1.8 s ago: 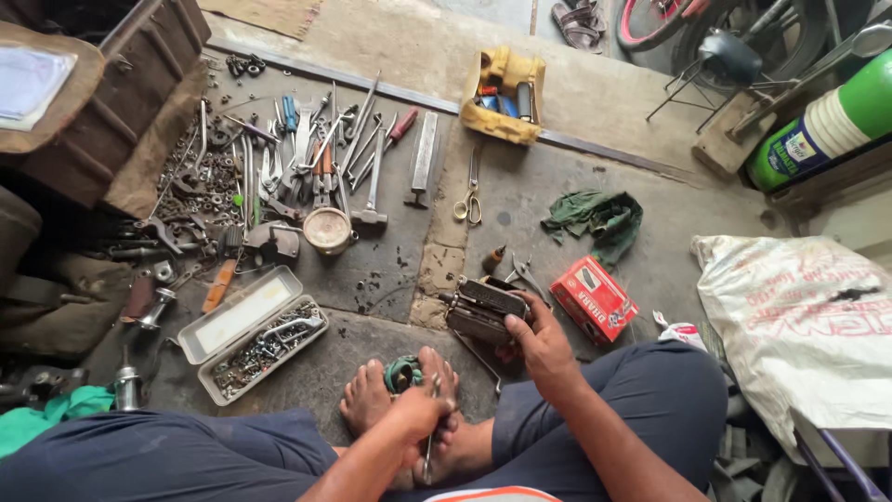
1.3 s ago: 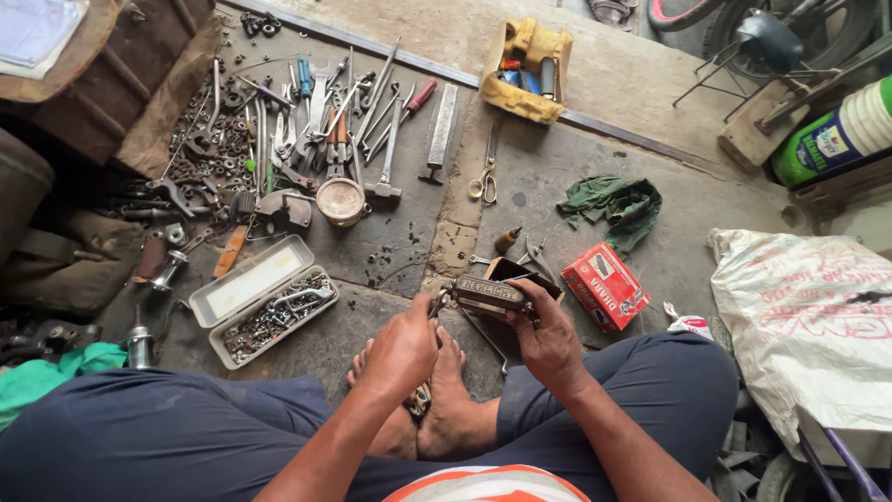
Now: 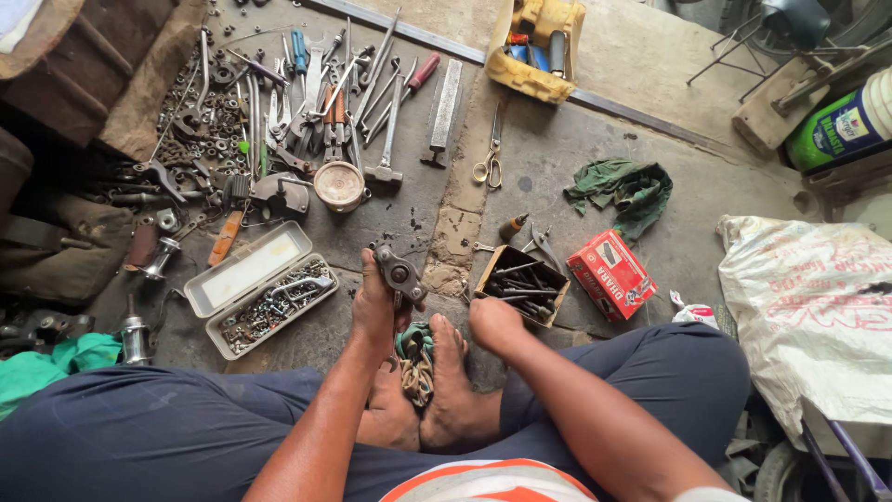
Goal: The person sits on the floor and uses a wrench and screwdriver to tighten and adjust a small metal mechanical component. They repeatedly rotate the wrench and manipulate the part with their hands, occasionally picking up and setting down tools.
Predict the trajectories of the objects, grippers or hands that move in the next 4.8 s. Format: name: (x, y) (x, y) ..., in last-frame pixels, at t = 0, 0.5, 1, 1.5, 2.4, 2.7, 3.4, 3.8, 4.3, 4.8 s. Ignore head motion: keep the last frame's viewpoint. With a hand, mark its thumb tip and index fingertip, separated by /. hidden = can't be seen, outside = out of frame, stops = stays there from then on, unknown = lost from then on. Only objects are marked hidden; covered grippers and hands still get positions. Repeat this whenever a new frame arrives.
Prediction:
metal bicycle pedal: (399, 276) (406, 295) (406, 296) (412, 309) (434, 334) (450, 354) (418, 303) (430, 329) (409, 302) (390, 303)
L-shaped socket wrench: hidden (456, 275) (454, 340) (453, 353) (477, 333) (518, 282) (469, 393) (491, 332) (486, 330) hidden
left hand: (364, 252)/(415, 279) (372, 259)/(416, 287) (365, 267)/(396, 280) (380, 270)/(405, 294) (416, 293)/(414, 315) (431, 298)/(420, 323) (380, 269)/(396, 297) (402, 276)/(405, 304) (378, 267)/(396, 287) (359, 268)/(393, 288)
right hand: (479, 315)/(481, 317) (462, 292)/(456, 280) (453, 331)/(441, 344) (450, 347)/(442, 363) (490, 349)/(482, 338) (498, 365)/(492, 358) (455, 345)/(450, 360) (474, 357)/(473, 350) (498, 340)/(493, 333) (471, 343)/(471, 336)

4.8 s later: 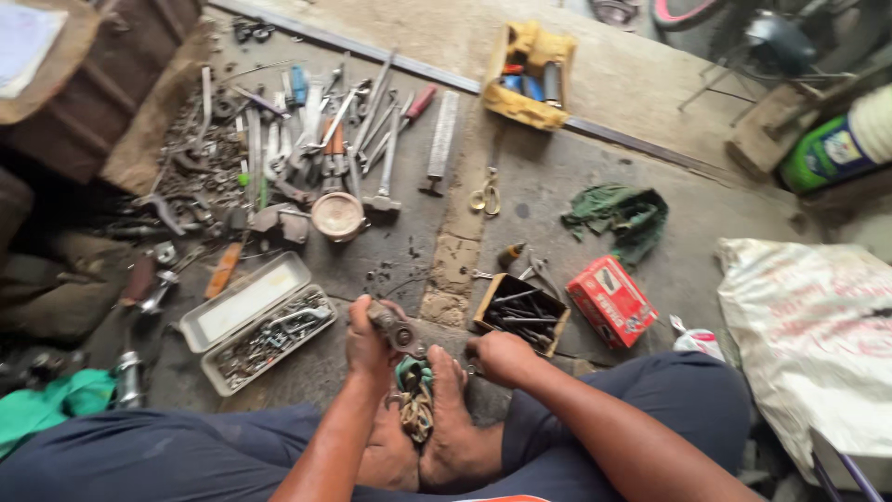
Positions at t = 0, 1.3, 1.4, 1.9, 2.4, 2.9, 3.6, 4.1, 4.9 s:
metal bicycle pedal: (393, 328) hidden hidden hidden (321, 360) (320, 366) (353, 363) (364, 359) (368, 355)
purple-handled screwdriver: (259, 100) (259, 100) (234, 100) (334, 133) (430, 358) (415, 385) (429, 365) (412, 364) (403, 374)
left hand: (362, 293)/(396, 313) (324, 342)/(359, 347) (315, 340)/(349, 344) (303, 342)/(339, 344) (281, 348)/(307, 346) (267, 359)/(314, 355) (292, 349)/(336, 354) (310, 339)/(345, 350) (316, 330)/(343, 349)
right hand: (475, 364)/(475, 356) (263, 118)/(231, 102) (250, 111)/(220, 97) (318, 131)/(318, 112) (432, 386)/(417, 355) (419, 438)/(404, 402) (432, 412)/(416, 386) (442, 404)/(403, 377) (445, 420)/(407, 387)

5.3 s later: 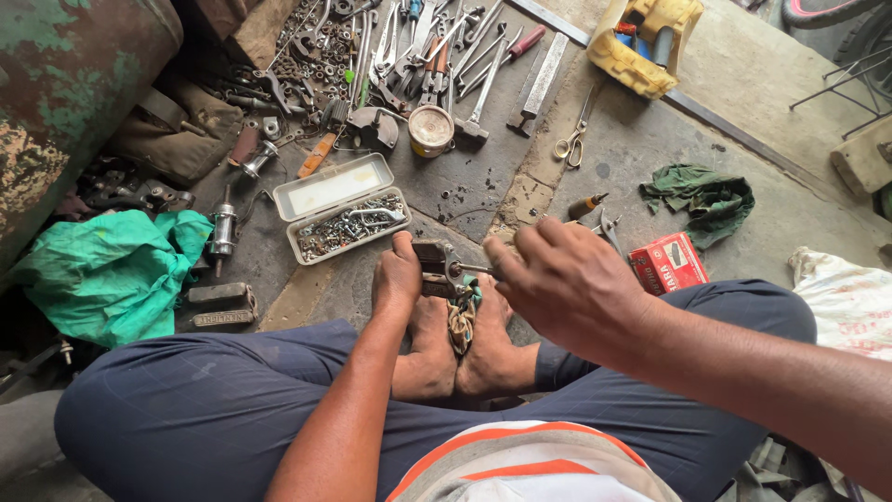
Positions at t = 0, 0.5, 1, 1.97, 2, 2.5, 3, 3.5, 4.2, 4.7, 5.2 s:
metal bicycle pedal: (433, 268) (434, 268) (436, 274) (438, 265) (439, 265) (422, 268) (451, 282) (456, 282) (465, 278) (467, 271) (455, 257)
L-shaped socket wrench: hidden hidden hidden hidden hidden (531, 319) (529, 326) (525, 257) (574, 252) (537, 237) (529, 311)
purple-handled screwdriver: (486, 269) (483, 263) (486, 268) (471, 263) (472, 261) (505, 237) (496, 238) stops
left hand: (399, 229)/(410, 259) (400, 230)/(411, 260) (405, 234)/(409, 264) (394, 227)/(407, 252) (394, 227)/(407, 253) (388, 238)/(402, 264) (420, 242)/(444, 268) (429, 241)/(450, 268) (429, 230)/(436, 260) (431, 227)/(439, 255) (411, 224)/(430, 245)
right hand: (513, 294)/(503, 261) (518, 296)/(500, 268) (515, 300)/(489, 272) (464, 285)/(466, 264) (464, 286)/(466, 265) (498, 261)/(506, 251) (539, 322)/(541, 323) (528, 272)/(516, 244) (509, 312)/(512, 291) (505, 295)/(504, 276) (516, 266)/(518, 278)

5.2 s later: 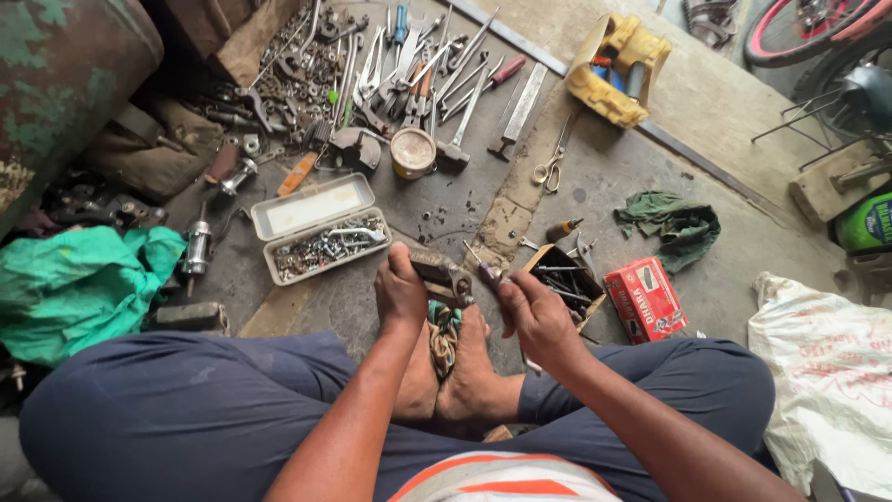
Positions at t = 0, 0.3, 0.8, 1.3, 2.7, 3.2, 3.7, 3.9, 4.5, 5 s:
metal bicycle pedal: (439, 278) (445, 283) (448, 286) (442, 280) (501, 291) (501, 283) (501, 288) (502, 291) (530, 278) (528, 272)
L-shaped socket wrench: (516, 332) (538, 273) (530, 264) hidden (495, 328) stops
small open-ended spanner: hidden hidden hidden hidden hidden hidden hidden hidden (460, 363) (462, 319)
left hand: (396, 244)/(415, 265) (401, 244)/(417, 270) (403, 243)/(419, 268) (393, 246)/(414, 268) (452, 262)/(450, 274) (455, 264)/(450, 280) (457, 264)/(453, 282) (457, 263)/(455, 280) (470, 324)/(473, 327) (474, 296)/(463, 286)
right hand: (502, 287)/(504, 299) (487, 314)/(494, 298) (484, 313)/(492, 299) (473, 303)/(489, 308) (532, 295)/(518, 288) (569, 279)/(546, 279) (520, 302)/(511, 289) (524, 300)/(512, 292) (552, 287)/(543, 277) (548, 290)/(550, 273)

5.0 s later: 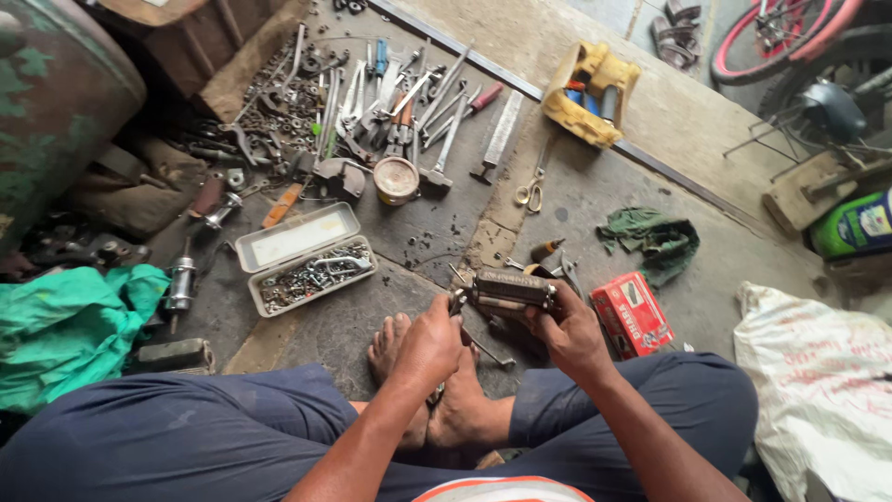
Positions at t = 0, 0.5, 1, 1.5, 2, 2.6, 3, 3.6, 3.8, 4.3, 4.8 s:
metal bicycle pedal: (511, 293) (493, 302) (413, 286) (400, 298) (416, 308) (424, 312) (419, 319) (416, 315) (414, 312) (418, 310) (463, 296)
L-shaped socket wrench: (481, 349) (481, 349) (463, 338) (449, 331) (505, 295) (508, 294) (513, 308) (499, 328) (493, 331) (475, 324) (486, 368)
small open-ended spanner: (449, 342) (439, 359) (423, 358) (406, 356) (399, 374) hidden hidden hidden hidden hidden hidden
left hand: (460, 318)/(450, 308) (449, 317)/(438, 273) (373, 261)/(406, 278) (360, 261)/(406, 288) (384, 267)/(413, 290) (392, 271)/(416, 295) (388, 272)/(414, 304) (376, 272)/(403, 300) (371, 273)/(399, 298) (382, 269)/(391, 298) (407, 264)/(403, 279)
right hand: (532, 310)/(533, 292) (512, 318)/(516, 301) (443, 303)/(447, 287) (449, 329)/(459, 321) (455, 318)/(452, 301) (445, 335)/(436, 315) (450, 342)/(440, 318) (437, 337)/(438, 319) (433, 335)/(436, 319) (474, 329)/(474, 320) (487, 302)/(479, 304)

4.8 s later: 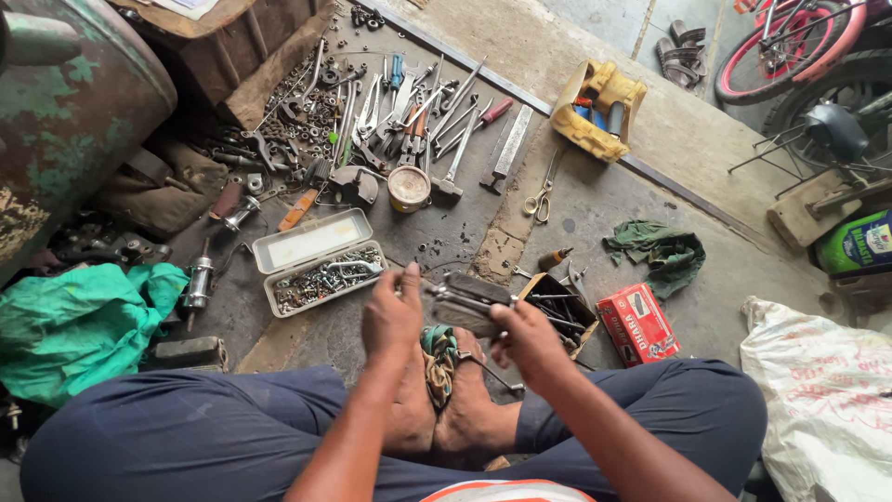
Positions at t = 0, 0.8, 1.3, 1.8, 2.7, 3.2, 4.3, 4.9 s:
metal bicycle pedal: (472, 303) (493, 297) (496, 316) (500, 328) (503, 314) (495, 330) (494, 325) (473, 345)
left hand: (418, 269)/(414, 284) (445, 285)/(445, 308) (454, 297)/(454, 314) (451, 300)/(457, 323) (451, 299)/(457, 327) (453, 303)/(461, 323) (451, 301)/(457, 322) (420, 312)/(408, 322)
right hand: (496, 308)/(488, 310) (554, 308)/(520, 315) (530, 320)/(512, 321) (531, 340)/(527, 309) (549, 337)/(546, 294) (531, 339)/(516, 328) (578, 301)/(553, 296) (476, 363)/(481, 344)

